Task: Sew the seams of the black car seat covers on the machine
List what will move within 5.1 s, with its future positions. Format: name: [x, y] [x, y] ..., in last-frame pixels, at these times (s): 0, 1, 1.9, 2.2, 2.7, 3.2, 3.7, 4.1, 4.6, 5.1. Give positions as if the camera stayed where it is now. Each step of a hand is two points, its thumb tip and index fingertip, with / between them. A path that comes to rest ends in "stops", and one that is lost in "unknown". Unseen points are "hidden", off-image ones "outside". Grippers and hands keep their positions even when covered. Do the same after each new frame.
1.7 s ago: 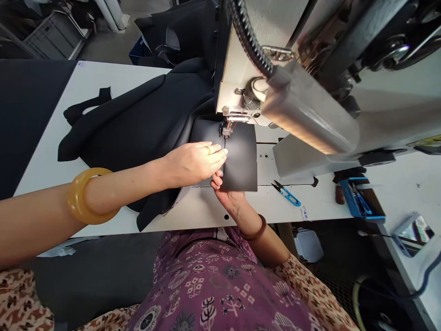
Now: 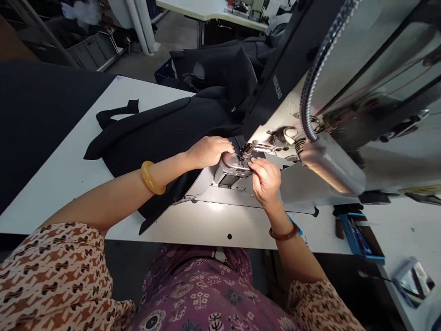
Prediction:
black car seat cover: [162, 136] [157, 150] [137, 169] [140, 159] [152, 160] [157, 159] [160, 155] [161, 154] stops
blue thread snips: [299, 231] [299, 231] [299, 231] [279, 214] [287, 217] [242, 107] [216, 105] [220, 108] [223, 109] [224, 109]
left hand: [226, 149]/[231, 155] [232, 93]/[232, 97] [204, 84]/[210, 86] [193, 78]/[201, 84] [206, 104]/[204, 113] [205, 116]/[203, 120] [208, 112]/[210, 115] [211, 114]/[209, 117] [215, 114]/[213, 118] [215, 114]/[213, 119]
right hand: [256, 170]/[246, 166] [254, 210]/[249, 206] [254, 212]/[250, 209] [276, 220]/[278, 213] [287, 214]/[287, 218] [234, 105]/[240, 110] [218, 112]/[218, 105] [224, 112]/[223, 106] [225, 113]/[226, 109] [226, 112]/[228, 111]

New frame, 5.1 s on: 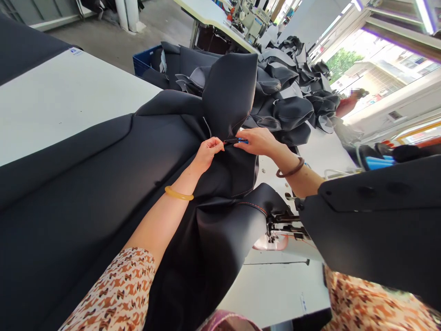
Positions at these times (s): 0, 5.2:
black car seat cover: [141, 187] [324, 232]
blue thread snips: [237, 141] [288, 268]
left hand: [225, 144]/[221, 150] outside
right hand: [236, 144]/[238, 141] outside

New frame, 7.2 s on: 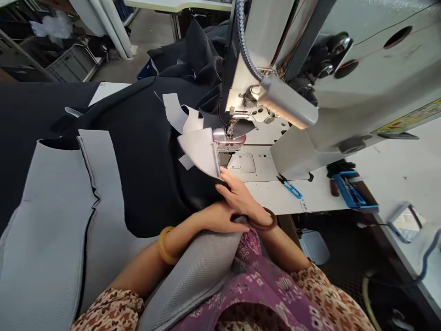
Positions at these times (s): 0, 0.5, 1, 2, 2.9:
black seat cover with grey lining: [134, 221] [144, 201] [149, 204] stops
left hand: [242, 219]/[241, 219] [229, 147]/[227, 144] [220, 150]/[229, 145] [216, 150]/[228, 142] [216, 146]/[228, 140]

